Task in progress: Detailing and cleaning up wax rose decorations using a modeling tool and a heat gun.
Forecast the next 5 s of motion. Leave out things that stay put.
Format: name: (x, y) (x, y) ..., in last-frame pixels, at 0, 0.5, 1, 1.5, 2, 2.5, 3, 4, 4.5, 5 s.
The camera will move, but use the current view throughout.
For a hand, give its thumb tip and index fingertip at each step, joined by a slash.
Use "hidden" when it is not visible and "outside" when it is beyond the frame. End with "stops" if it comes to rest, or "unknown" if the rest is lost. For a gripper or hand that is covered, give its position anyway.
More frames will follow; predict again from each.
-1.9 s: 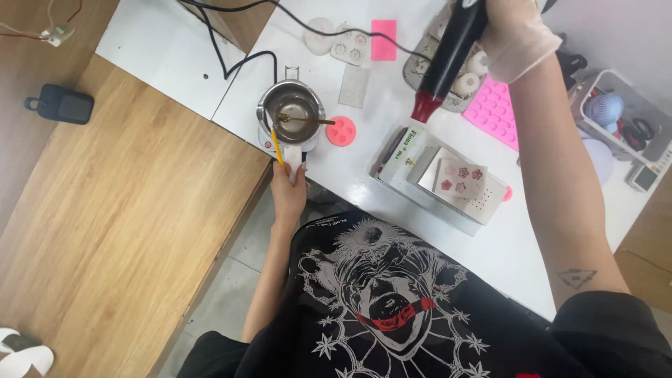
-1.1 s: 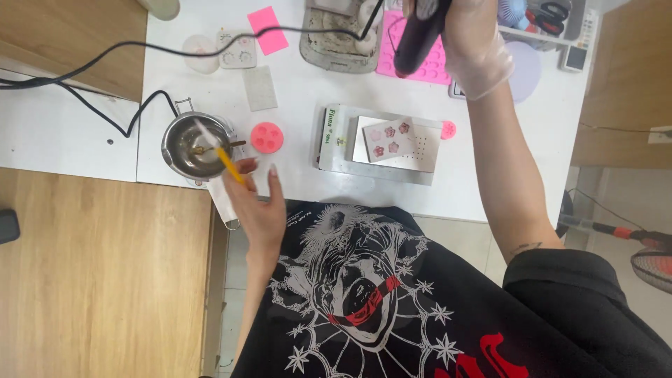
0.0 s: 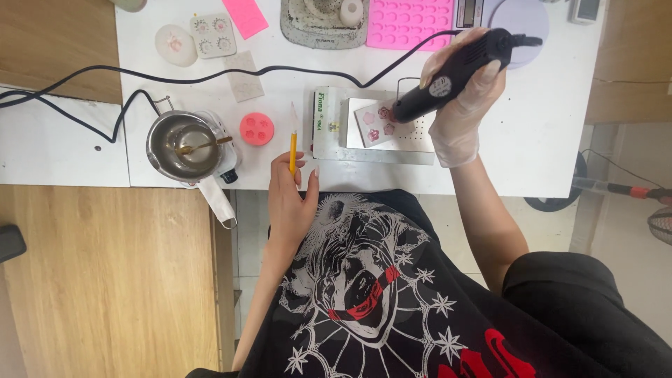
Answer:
black heat gun with red nozzle: (454, 77) (445, 112) (440, 124) (442, 119) (444, 123) (445, 123) (445, 122) (447, 122) stops
yellow modeling tool: (293, 149) (300, 149) (302, 150) (302, 149) stops
right hand: (492, 71)/(458, 48) (477, 123)/(456, 86) (468, 137)/(454, 100) (469, 135)/(458, 94) (471, 141)/(461, 99) (473, 142)/(463, 99) (476, 144)/(465, 96) (479, 143)/(468, 95) (480, 141)/(468, 94) (488, 140)/(470, 90)

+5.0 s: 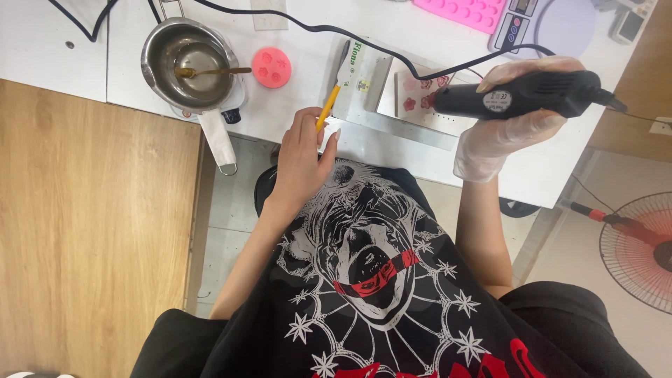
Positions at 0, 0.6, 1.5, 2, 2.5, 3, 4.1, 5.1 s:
black heat gun with red nozzle: (512, 97) (519, 93) (524, 85) (526, 83) (525, 83) (516, 91) stops
right hand: (555, 125)/(538, 69) (564, 122)/(541, 69) (570, 113)/(543, 63) (574, 107)/(550, 57) (572, 108)/(547, 58) (564, 111)/(542, 65) (559, 111)/(539, 66) (554, 110)/(534, 65)

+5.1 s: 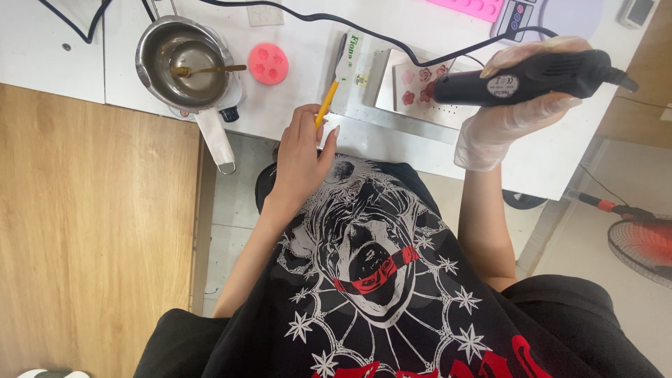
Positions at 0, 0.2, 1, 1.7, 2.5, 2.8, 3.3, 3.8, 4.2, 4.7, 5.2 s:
black heat gun with red nozzle: (519, 81) (520, 81) (517, 83) (510, 120) (428, 172) (428, 164) stops
yellow modeling tool: (327, 103) (327, 102) (327, 103) (327, 104) (318, 122) (318, 127) (321, 125) stops
left hand: (336, 133)/(321, 118) (335, 133)/(322, 117) (335, 133)/(322, 118) (336, 133)/(322, 119) (326, 150)/(318, 131) (328, 154)/(316, 138) (331, 153)/(319, 133) (333, 153)/(320, 133) (332, 155)/(322, 154) stops
right hand: (560, 102)/(541, 54) (563, 103)/(537, 56) (557, 103)/(540, 56) (531, 145)/(528, 102) (444, 252)/(411, 205) (446, 248)/(413, 204) (446, 247)/(415, 202) stops

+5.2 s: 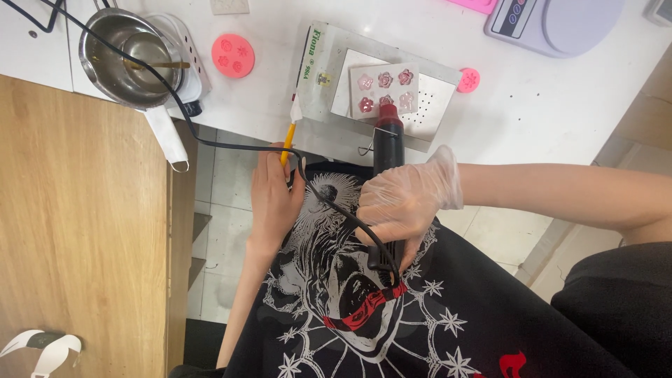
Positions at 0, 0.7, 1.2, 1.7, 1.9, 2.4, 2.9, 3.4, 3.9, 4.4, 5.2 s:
black heat gun with red nozzle: (387, 186) (388, 186) (388, 186) (385, 186) (386, 186) (393, 167) (388, 179) (386, 175) (384, 179) stops
right hand: (398, 277)/(365, 231) (400, 279)/(366, 232) (398, 277)/(363, 232) (396, 279)/(362, 232) (396, 278)/(362, 232) (408, 261)/(366, 204) (386, 250)/(362, 214) (395, 266)/(359, 210) (397, 271)/(358, 216) (398, 267)/(357, 216) (392, 276)/(353, 219)

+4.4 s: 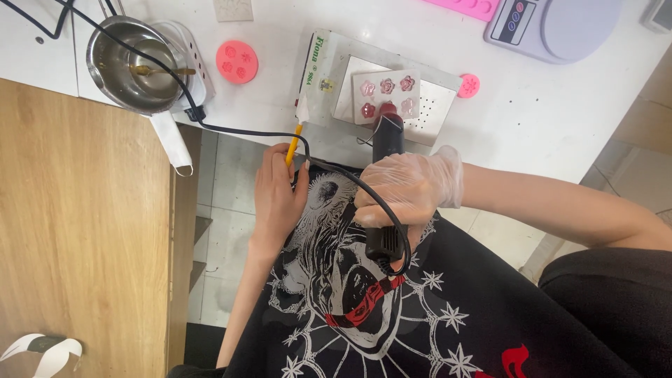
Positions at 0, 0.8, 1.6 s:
black heat gun with red nozzle: (386, 178) (384, 179) (330, 177)
yellow modeling tool: (294, 140) (294, 141) (280, 154)
left hand: (305, 166)/(292, 159) (304, 167)/(291, 161) (282, 179)/(279, 170)
right hand: (401, 266)/(360, 215) (394, 274)/(356, 218) (325, 288)/(299, 229)

